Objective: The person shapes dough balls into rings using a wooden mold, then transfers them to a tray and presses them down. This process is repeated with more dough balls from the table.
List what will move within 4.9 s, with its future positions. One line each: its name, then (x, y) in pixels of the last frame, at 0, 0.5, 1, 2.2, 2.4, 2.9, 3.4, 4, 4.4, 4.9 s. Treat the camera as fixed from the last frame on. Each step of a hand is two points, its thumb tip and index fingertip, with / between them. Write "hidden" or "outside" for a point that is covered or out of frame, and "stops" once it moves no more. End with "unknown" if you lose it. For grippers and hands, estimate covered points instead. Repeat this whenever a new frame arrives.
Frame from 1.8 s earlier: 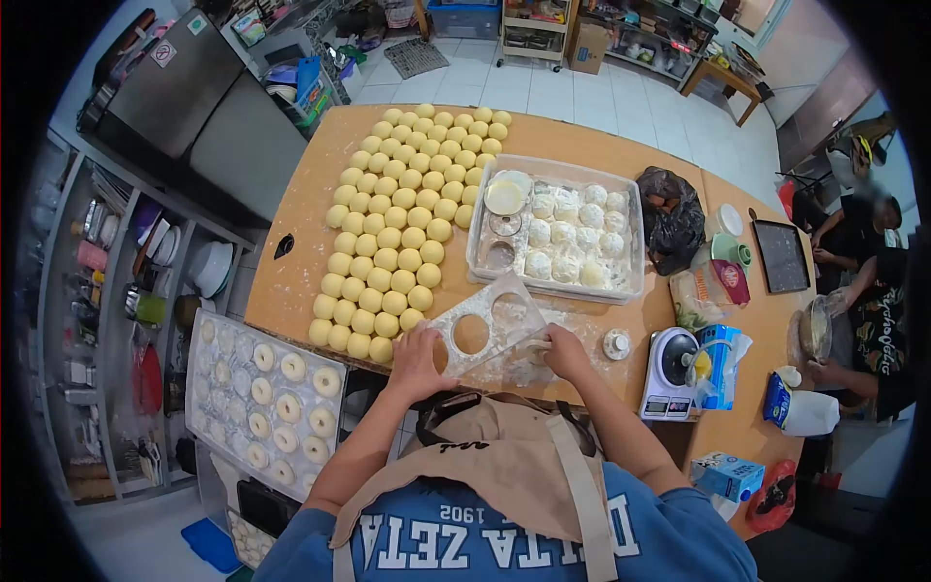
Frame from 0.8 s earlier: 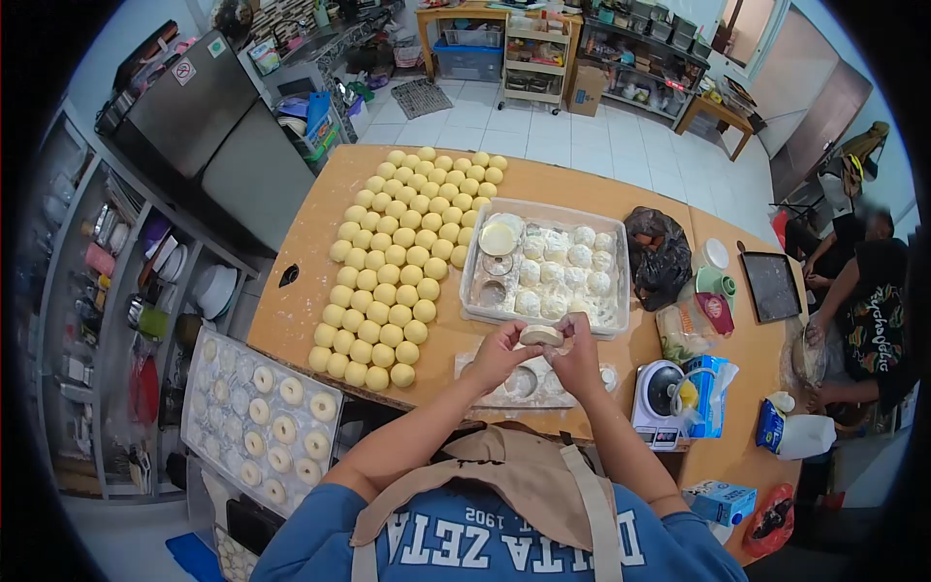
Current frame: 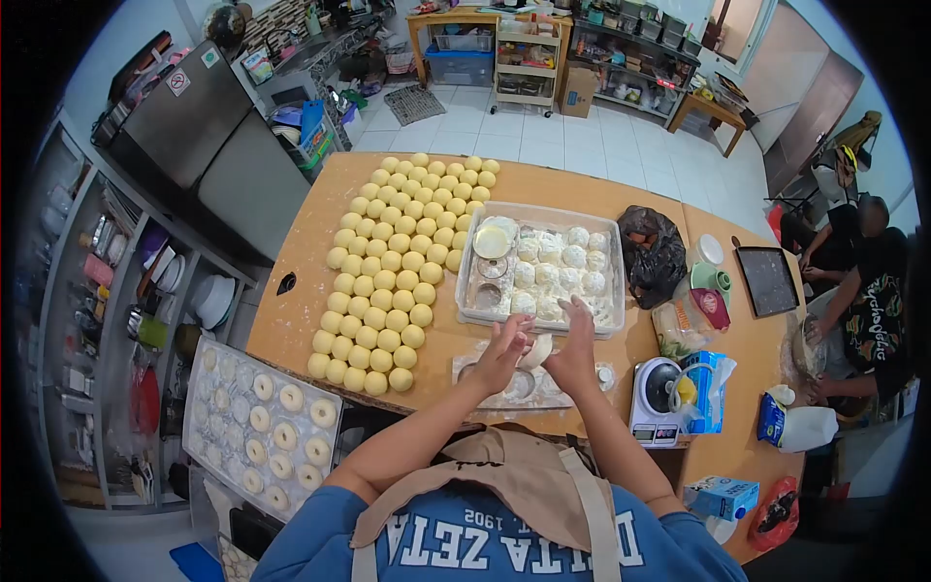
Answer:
pale donut dough piece: (535, 351) (536, 351) (536, 344) (534, 334) (539, 337) (533, 350) (531, 333) (519, 346) (451, 361) (272, 425)
left hand: (519, 338)/(528, 319) (515, 337)/(535, 316) (502, 316)/(530, 325) (513, 308)/(538, 321) (520, 306)/(540, 320) (513, 307)/(532, 325) (504, 309)/(530, 321) (486, 312)/(509, 322) (413, 331)/(438, 340) (243, 419)/(263, 415)
right hand: (537, 349)/(564, 304) (542, 351)/(572, 300) (539, 340)/(546, 319) (554, 302)/(538, 309) (549, 305)/(536, 315) (533, 310)/(521, 327) (552, 300)/(532, 314) (525, 308)/(518, 318) (442, 322)/(442, 329) (255, 403)/(260, 406)

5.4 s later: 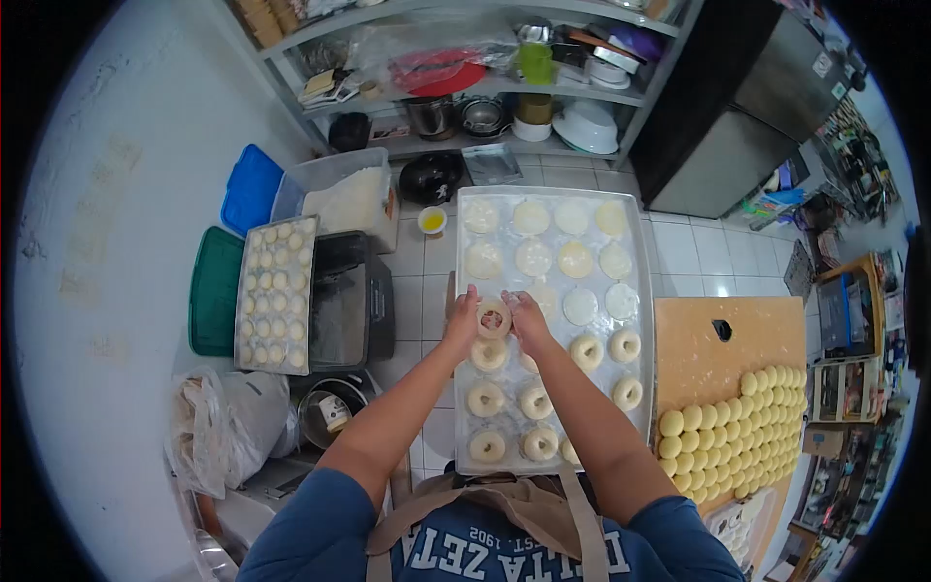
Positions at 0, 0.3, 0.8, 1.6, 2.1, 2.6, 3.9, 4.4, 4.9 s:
pale donut dough piece: (493, 319) (489, 312) (490, 312) (486, 296) (489, 302) (490, 295) (488, 305) stops
left hand: (469, 286)/(476, 295) (472, 280)/(476, 292) (492, 334)/(490, 314) (469, 312)/(482, 302) (471, 314)/(481, 294) (483, 300)/(481, 272) (484, 351)/(495, 302) (567, 410)/(587, 372) (675, 508)/(709, 489)
right hand: (503, 292)/(502, 295) (496, 291)/(496, 295) (509, 318)/(494, 307) (500, 319)/(488, 299) (504, 314)/(494, 294) (490, 303)/(498, 282) (532, 347)/(536, 299) (678, 476)/(694, 462) (728, 551)/(737, 551)

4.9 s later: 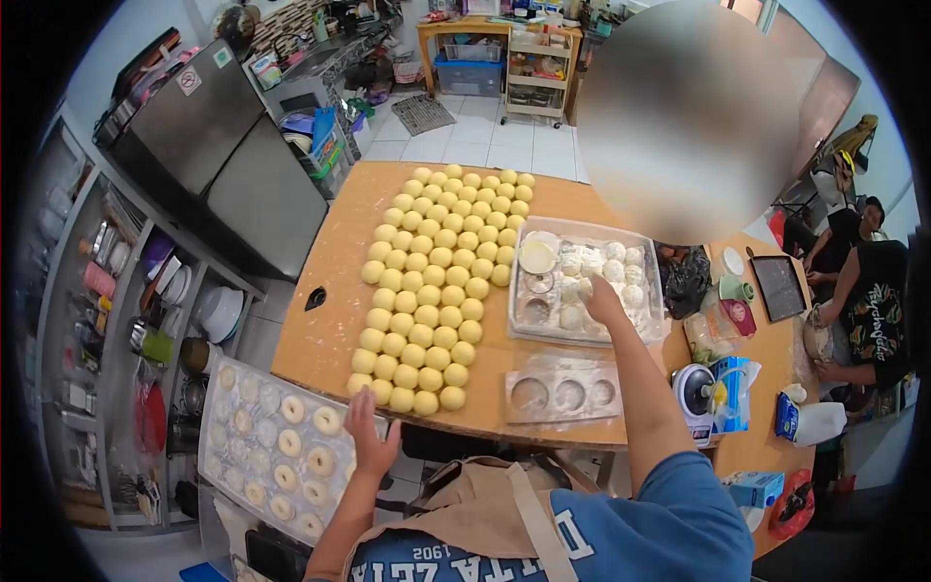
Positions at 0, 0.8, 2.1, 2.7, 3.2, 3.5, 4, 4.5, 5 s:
small round dough press: (639, 386) (639, 386) (576, 389) (572, 391) (588, 375) (581, 385) (569, 392) (569, 392) (578, 389)
pale donut dough piece: hidden (588, 259) (568, 391) stops
left hand: (398, 425)/(372, 394) (531, 418)/(533, 373) (536, 416)/(554, 370) (531, 393)/(519, 344) (460, 378)/(430, 346) (460, 378)/(431, 346) (546, 412)/(552, 370) stops
right hand: (579, 293)/(591, 274) (587, 264)/(587, 248) (585, 394)/(583, 383) (578, 399)/(576, 388) (591, 383)/(591, 367) (587, 393)/(585, 376) (578, 398)/(572, 386) (579, 396)/(572, 389) (589, 391)/(582, 382)

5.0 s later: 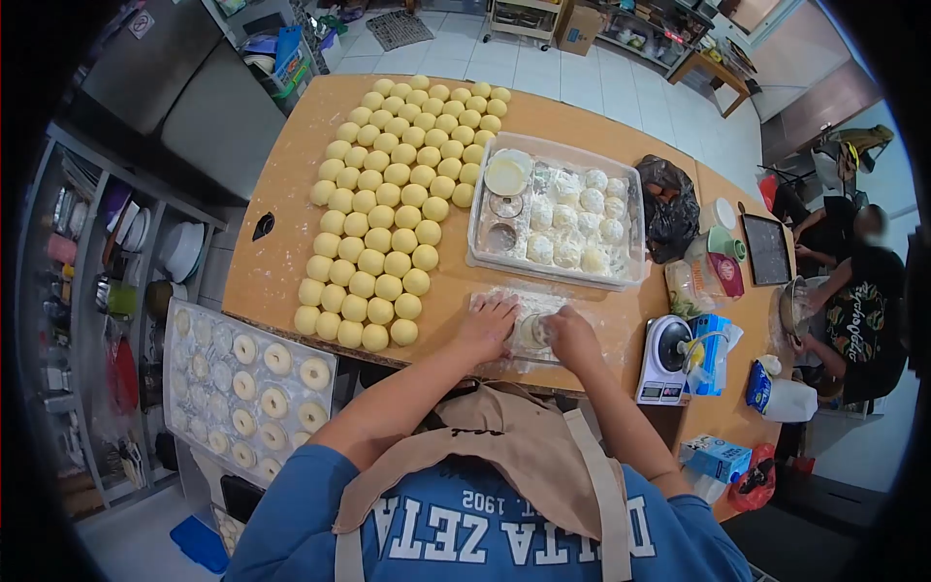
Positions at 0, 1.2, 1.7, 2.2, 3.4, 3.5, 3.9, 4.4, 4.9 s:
floured three-hole mold board: (529, 329) (529, 329) (529, 329) (529, 329) (529, 329) (529, 329) (529, 329) (536, 322) (485, 305)
small round dough press: (543, 330) (547, 322) (535, 333) (533, 332) (616, 321) stops
left hand: (507, 354)/(517, 307) (504, 354)/(516, 307) (505, 355)/(518, 306) (504, 354)/(517, 307) (505, 355)/(518, 307) (504, 354)/(517, 307) (502, 355)/(517, 307) (500, 361)/(504, 309) (467, 361)/(447, 311)
right hand: (555, 334)/(548, 323) (561, 327)/(553, 313) (545, 337)/(538, 334) (542, 336)/(537, 334) (556, 342)/(547, 321) (554, 342)/(544, 321) (545, 344)/(538, 322) (636, 300)/(638, 287) (544, 331)/(542, 321)

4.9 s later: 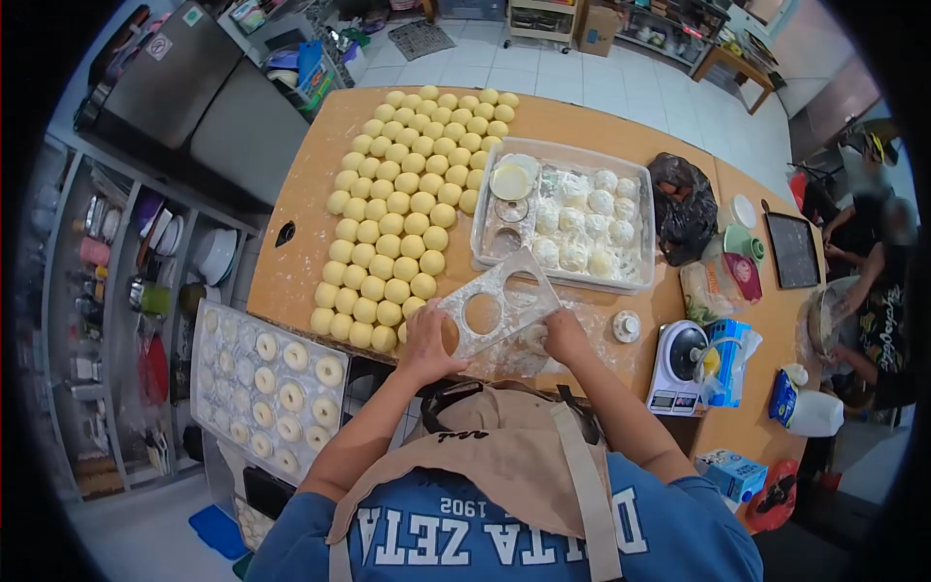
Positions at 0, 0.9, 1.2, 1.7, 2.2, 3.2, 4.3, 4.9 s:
floured three-hole mold board: (489, 308) (534, 334) (534, 334) (534, 334) (534, 334) (534, 334) hidden hidden
pale donut dough piece: (534, 339) (566, 309) (557, 294) (559, 291) (561, 304) (502, 312) (226, 419) (219, 415)
left hand: (466, 363)/(446, 313) (556, 338)/(542, 288) (556, 309)/(546, 278) (559, 294)/(546, 278) (536, 283)/(551, 276) (451, 289)/(493, 288) (207, 424)/(224, 411) (202, 415)/(218, 404)
right hand: (549, 336)/(548, 325) (566, 317)/(578, 300) (556, 302)/(575, 285) (561, 300)/(582, 276) (566, 305)/(593, 262) (502, 314)/(511, 265) (206, 396)/(222, 400) (203, 395)/(216, 400)

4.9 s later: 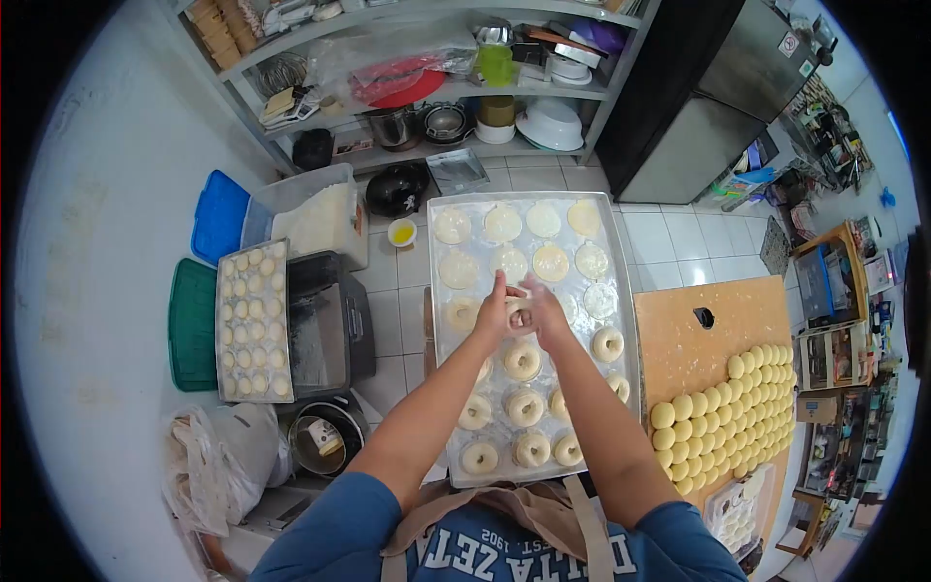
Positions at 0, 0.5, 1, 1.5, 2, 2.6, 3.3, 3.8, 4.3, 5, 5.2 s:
left hand: (491, 270)/(519, 295) (492, 269)/(522, 287) (501, 271)/(521, 288) (508, 280)/(509, 289) (517, 335)/(523, 309) (509, 325)/(511, 298) (495, 272)/(519, 288) (503, 268)/(529, 283) (500, 268)/(531, 284) (484, 272)/(509, 285) (498, 271)/(517, 289)
right hand: (533, 273)/(518, 284) (540, 271)/(522, 283) (533, 275)/(523, 285) (528, 290)/(530, 294) (535, 316)/(526, 304) (531, 314)/(525, 303) (524, 305)/(529, 280) (520, 290)/(523, 285) (552, 259)/(532, 270) (522, 270)/(513, 277) (524, 269)/(516, 275)

